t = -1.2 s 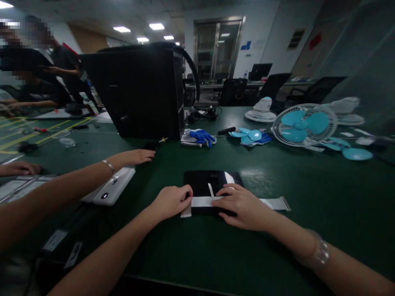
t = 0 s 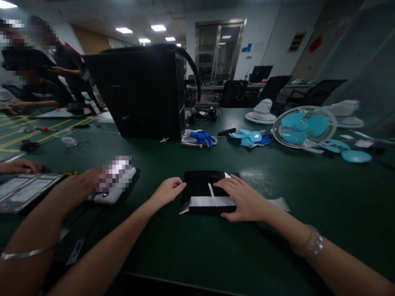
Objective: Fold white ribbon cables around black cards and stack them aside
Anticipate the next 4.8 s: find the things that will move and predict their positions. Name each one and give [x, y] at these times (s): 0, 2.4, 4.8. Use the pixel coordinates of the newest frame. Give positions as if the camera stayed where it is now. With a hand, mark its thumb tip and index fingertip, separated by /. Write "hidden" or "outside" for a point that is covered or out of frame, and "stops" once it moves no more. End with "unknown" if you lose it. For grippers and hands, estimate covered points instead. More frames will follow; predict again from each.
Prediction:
white ribbon cable: [227, 201] [268, 164] [231, 203]
glossy black card: [213, 190] [350, 179] [340, 175]
right hand: [223, 216]/[213, 185] [269, 168]/[266, 158] [318, 170]/[341, 172]

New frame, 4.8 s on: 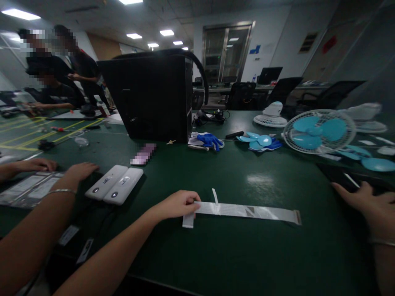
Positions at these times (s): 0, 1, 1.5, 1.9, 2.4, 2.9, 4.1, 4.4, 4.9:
white ribbon cable: [239, 210] [240, 215] [240, 215] [239, 215] [239, 219] [238, 219] [234, 232] stops
glossy black card: [361, 185] [304, 174] [286, 173] [283, 172] [252, 175] [245, 176] [220, 198] stops
right hand: [335, 179]/[362, 182] [284, 174]/[299, 169] [270, 177]/[280, 168] [268, 178]/[277, 168] [245, 190]/[246, 172] [242, 197]/[240, 175] [233, 224]/[218, 195] stops

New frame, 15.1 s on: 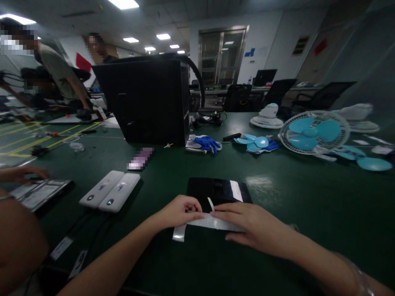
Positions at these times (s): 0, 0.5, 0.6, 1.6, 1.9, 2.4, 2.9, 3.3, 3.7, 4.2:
white ribbon cable: [225, 224] [218, 209] [218, 210] [215, 211] [214, 211] [214, 211] [214, 211] [213, 211] [227, 213] [226, 213]
left hand: [204, 218]/[202, 216] [197, 203]/[200, 202] [197, 206]/[199, 203] [197, 207]/[194, 205] [196, 208]/[195, 205] [197, 206]/[192, 207] [193, 196]/[188, 204] [191, 193]/[186, 201] [190, 192]/[187, 198] [189, 191]/[186, 194]
right hand: [232, 236]/[212, 213] [231, 216]/[215, 209] [230, 218]/[216, 211] [229, 221]/[213, 216] [228, 223]/[213, 217] [227, 223]/[213, 218] [226, 231]/[213, 218] [225, 231]/[211, 218] [227, 227]/[215, 195] [226, 227]/[214, 194]

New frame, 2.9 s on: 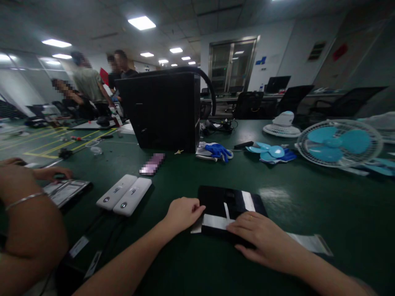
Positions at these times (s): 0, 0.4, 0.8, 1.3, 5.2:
white ribbon cable: [226, 224] [225, 223] [240, 227] [239, 227] [259, 243]
left hand: [204, 206]/[198, 213] [202, 202]/[196, 210] [201, 201]/[197, 208] [200, 200]/[197, 203] [211, 225]/[213, 226]
right hand: [239, 247]/[225, 231] [238, 246]/[223, 230] [241, 242]/[227, 206] [240, 242]/[226, 205] unknown

